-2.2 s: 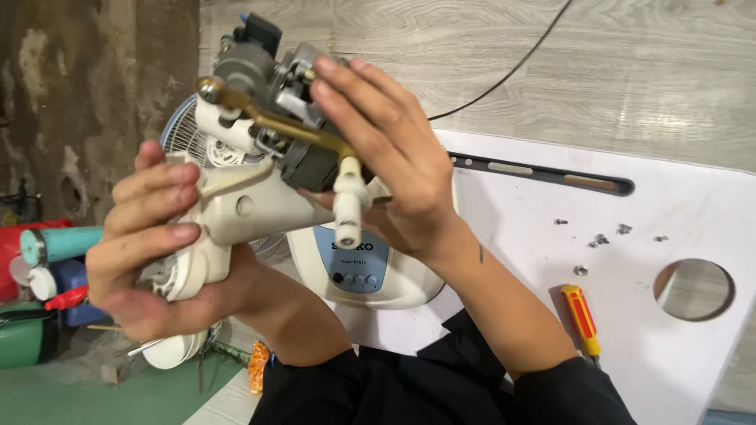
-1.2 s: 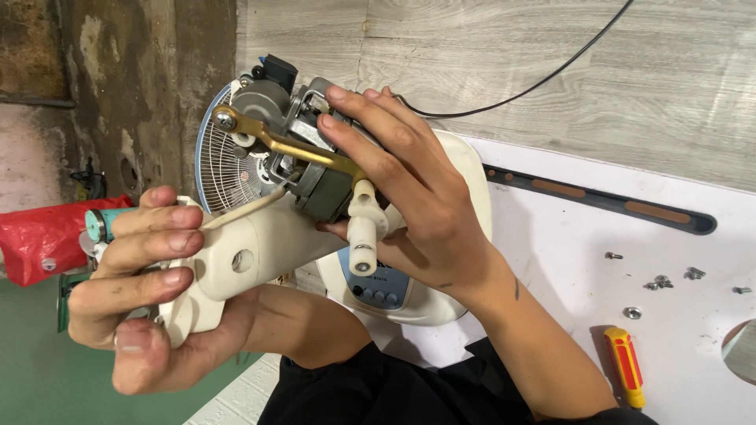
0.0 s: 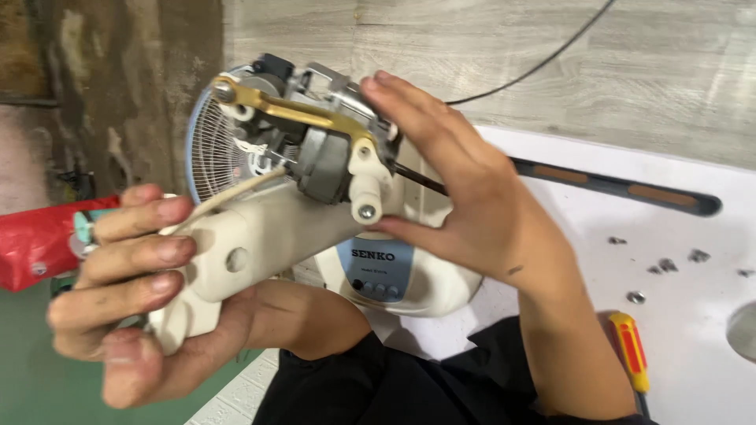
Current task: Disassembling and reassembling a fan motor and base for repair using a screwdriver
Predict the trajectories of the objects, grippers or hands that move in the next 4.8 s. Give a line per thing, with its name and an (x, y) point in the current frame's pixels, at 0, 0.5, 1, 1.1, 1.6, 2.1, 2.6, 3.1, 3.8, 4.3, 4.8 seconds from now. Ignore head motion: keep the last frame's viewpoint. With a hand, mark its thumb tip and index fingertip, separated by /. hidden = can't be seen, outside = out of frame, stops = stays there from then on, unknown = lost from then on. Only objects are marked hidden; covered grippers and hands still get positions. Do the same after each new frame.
metal fan motor assembly: (317, 136) (304, 110) stops
white plastic fan neck joint: (183, 301) (149, 301) (183, 284) (183, 282) (201, 275) (204, 272) (181, 288) (183, 275) (124, 289) (114, 290) (167, 246)
long metal pivot bolt: hidden (506, 259) (432, 274) (410, 269) (258, 238) (254, 235) (229, 251) (237, 244) (209, 253) (168, 273) hidden
left hand: (166, 308)/(154, 299) (221, 281)/(132, 278) (163, 301)/(169, 257) (156, 292)/(164, 259) (168, 296)/(187, 251) (173, 293)/(189, 248) (161, 305)/(174, 264) (179, 277)/(194, 247) (166, 268)/(179, 250) (142, 266)/(159, 247) (246, 231)/(118, 215)
right hand: (366, 236)/(372, 91) (535, 247)/(528, 226) (440, 286)/(433, 272) (350, 300)/(350, 289) (280, 263)/(280, 248) (279, 259)/(264, 239) (260, 260)/(247, 248) (271, 255)/(244, 244) (241, 247)/(228, 243) (223, 239)/(166, 233) (297, 179)/(267, 12)

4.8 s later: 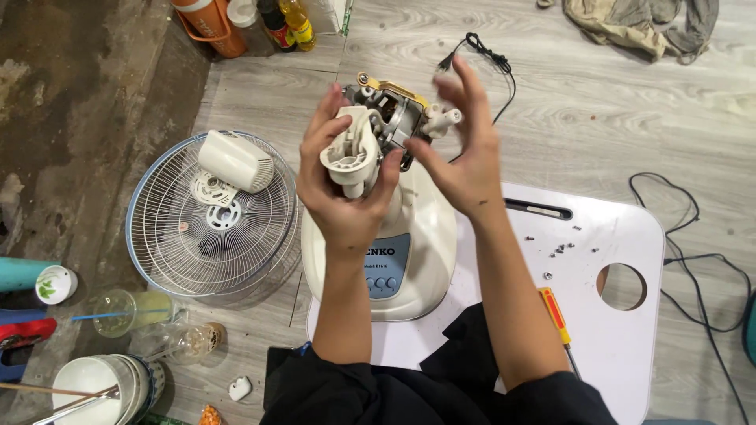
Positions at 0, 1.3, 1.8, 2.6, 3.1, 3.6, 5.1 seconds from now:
metal fan motor assembly: (393, 118) (384, 116) (393, 95) (409, 114) stops
white plastic fan neck joint: (351, 151) (343, 146) (343, 152) (344, 150) (339, 141) (342, 140) (360, 135)
left hand: (401, 152)/(351, 120) (389, 143)/(337, 157) (383, 150)/(333, 158) (392, 149)/(336, 158) (363, 153)/(332, 147) (366, 142)/(334, 141) (563, 241)/(567, 233)
right hand: (405, 146)/(455, 59) (379, 162)/(395, 85) (388, 148)/(420, 63) (414, 166)/(440, 71) (321, 187)/(305, 132) (316, 183)/(306, 129) (604, 229)/(597, 221)

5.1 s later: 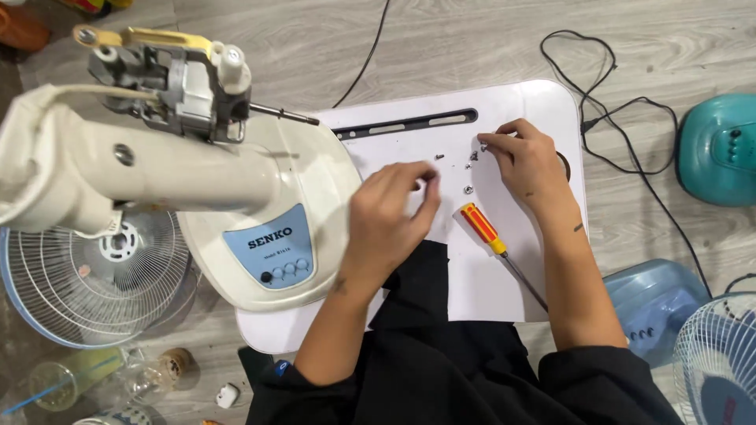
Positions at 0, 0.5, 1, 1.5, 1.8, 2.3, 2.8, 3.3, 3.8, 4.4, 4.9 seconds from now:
white plastic fan neck joint: (47, 165) (47, 165) (47, 165) (47, 165) (47, 165) (105, 212) (114, 212) (103, 211) (90, 210) (80, 210) (72, 217)
small metal spring: (484, 146) (479, 140) (487, 137) (498, 134) (502, 131) (212, 185) (134, 233) hidden hidden hidden hidden
left hand: (433, 182)/(430, 173) (463, 195)/(465, 177) (452, 192)/(453, 177) (464, 187)/(459, 183) (341, 257)/(325, 252) (111, 259)/(106, 248) (144, 266)/(136, 260) (143, 275)/(140, 274) (142, 273)/(134, 270) (131, 273)/(129, 264) (108, 276)/(117, 256)
right hand: (491, 144)/(483, 138) (488, 139)/(486, 139) (492, 138)/(491, 137) (501, 141)/(501, 136) (507, 141)/(506, 133) (236, 208)/(232, 205) (164, 247)/(149, 259) (101, 284)/(78, 285) (119, 277)/(87, 266) (100, 274)/(64, 278) (314, 185)/(304, 183)

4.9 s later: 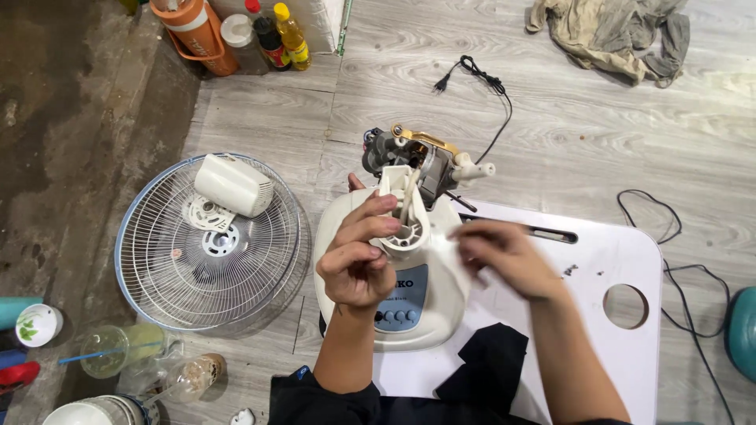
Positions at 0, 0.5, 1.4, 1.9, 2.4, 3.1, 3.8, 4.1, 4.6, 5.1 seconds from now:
metal fan motor assembly: (419, 163) (404, 161) (437, 116) (479, 88) (502, 101) (523, 122) (495, 116) (497, 111) (507, 106) (511, 108)
left hand: (386, 260)/(375, 246) (377, 253)/(367, 240) (387, 259)/(378, 246) (360, 234)/(364, 222) (444, 92)/(439, 87) (467, 144)/(467, 125) (403, 216)/(404, 198) (394, 230)/(394, 216) (399, 232)/(401, 216) (386, 238)/(400, 219)
right hand: (473, 236)/(457, 231) (427, 200)/(416, 180) (413, 153)/(462, 95) (431, 134)/(539, 59) (434, 139)/(536, 63) (453, 142)/(543, 69) (444, 157)/(542, 84) (452, 160)/(547, 85) (463, 162)/(558, 101) (468, 169)/(558, 87)

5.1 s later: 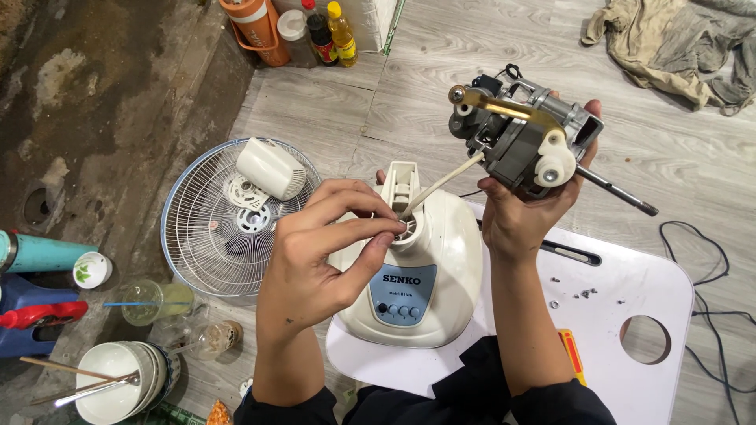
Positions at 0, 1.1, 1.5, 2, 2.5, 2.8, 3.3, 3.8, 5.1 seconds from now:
metal fan motor assembly: (523, 135) (572, 91) (571, 66) (552, 46) (531, 48) (517, 59) (476, 86) (453, 112) (425, 114)
white plastic fan neck joint: (404, 207) (405, 222) (412, 212) (412, 212) (412, 212) (416, 212) (424, 209) (429, 213) (437, 202)
left hand: (388, 246)/(402, 230) (436, 248)/(414, 169) (422, 185)/(437, 154) (419, 173)/(431, 155) (418, 177)/(425, 154) (399, 187)/(431, 143) (433, 254)/(432, 168) (439, 252)/(434, 175) (445, 243)/(396, 137)
right hand: (482, 189)/(584, 117) (505, 169)/(659, 40) (501, 166)/outside (506, 131)/outside (481, 118)/outside (488, 121)/(484, 29) (467, 118)/(429, 95) (480, 133)/(395, 120) (497, 156)/(370, 94)

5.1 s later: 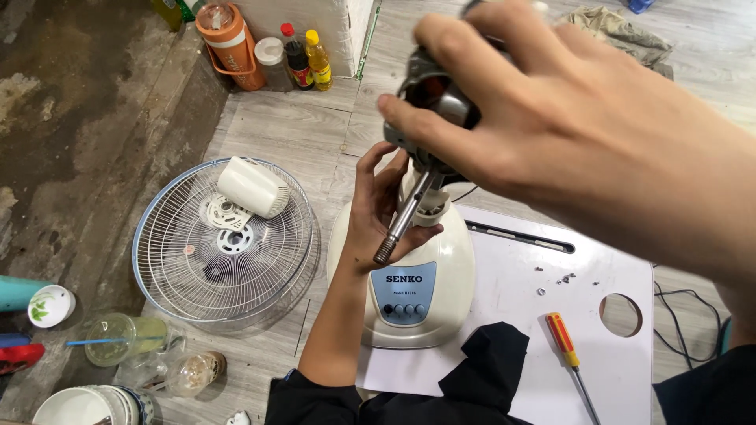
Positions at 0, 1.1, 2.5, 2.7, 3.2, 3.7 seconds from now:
metal fan motor assembly: (439, 104) (434, 124) (418, 157) (420, 156) (413, 153) (416, 121)
white plastic fan neck joint: (428, 205) (421, 202) (416, 204) (418, 204) (399, 185) (402, 165)
left hand: (441, 237)/(393, 145) (437, 234)/(384, 145) (433, 237)/(356, 130) (432, 235)/(356, 122) (362, 179)/(385, 73) (404, 167)/(421, 116)
right hand: (495, 136)/(397, 88) (484, 161)/(397, 107) (448, 194)/(379, 181) (448, 187)/(381, 173) (424, 208)/(392, 113) (441, 183)/(454, 87)

